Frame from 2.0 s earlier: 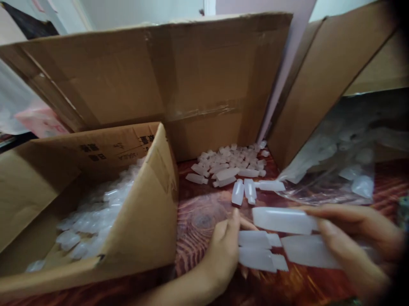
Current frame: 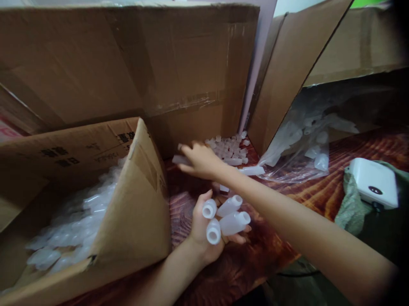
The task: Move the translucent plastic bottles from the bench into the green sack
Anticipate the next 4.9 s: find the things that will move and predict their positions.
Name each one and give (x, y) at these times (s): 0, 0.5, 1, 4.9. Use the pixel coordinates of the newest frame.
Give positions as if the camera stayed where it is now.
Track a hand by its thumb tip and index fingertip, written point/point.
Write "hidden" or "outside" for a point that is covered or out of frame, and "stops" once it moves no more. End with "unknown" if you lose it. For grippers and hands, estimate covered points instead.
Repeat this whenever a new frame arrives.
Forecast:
bunch of translucent plastic bottles: (224, 220) (228, 219) (231, 229) (223, 242)
left hand: (212, 191)/(232, 201) (211, 193)/(228, 204) (213, 194)/(233, 208) (225, 198)/(229, 203)

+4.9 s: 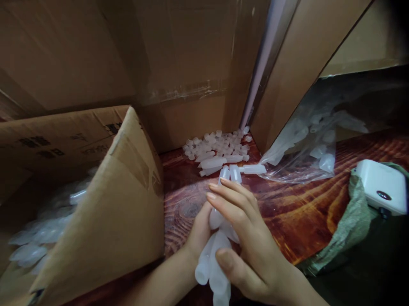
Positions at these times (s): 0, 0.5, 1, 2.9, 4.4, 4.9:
bunch of translucent plastic bottles: (217, 251) (219, 246) (220, 237) (218, 239) (222, 236) (224, 242)
translucent plastic bottle: (235, 174) (235, 174) (235, 174) (224, 259) (229, 255) (233, 268)
left hand: (222, 199)/(227, 204) (219, 197)/(230, 209) (216, 194)/(229, 223) unknown
right hand: (224, 258)/(212, 200) (231, 223)/(216, 200) (251, 179)/(239, 171) (260, 276)/(233, 259) (263, 163)/(259, 168) (240, 182)/(237, 183)

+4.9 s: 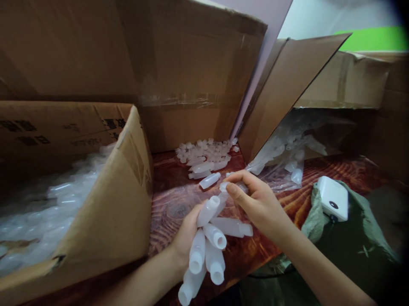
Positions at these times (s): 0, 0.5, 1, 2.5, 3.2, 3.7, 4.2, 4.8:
translucent plastic bottle: (215, 263) (214, 269) (213, 274) (214, 263) (212, 267) (211, 269) (215, 262) (217, 268)
left hand: (208, 198)/(219, 216) (212, 200)/(226, 217) (215, 202)/(232, 215) (210, 201)/(222, 215) (207, 199)/(225, 215) (208, 199)/(224, 217) (209, 199)/(224, 218) (210, 202)/(230, 218)
right hand: (228, 184)/(225, 186) (232, 196)/(228, 192) (239, 210)/(229, 200) (223, 221)/(222, 224) (232, 197)/(218, 192) (237, 197)/(215, 198) (232, 196)/(215, 197) (230, 194)/(237, 200)

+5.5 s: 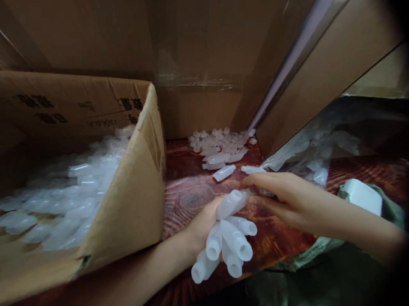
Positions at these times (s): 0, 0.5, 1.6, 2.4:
left hand: (226, 191)/(246, 216) (230, 193)/(234, 214) (224, 192)/(245, 218) (219, 190)/(245, 202)
right hand: (252, 196)/(239, 192) (247, 249)/(231, 236) (249, 248)/(225, 231) (274, 213)/(266, 206)

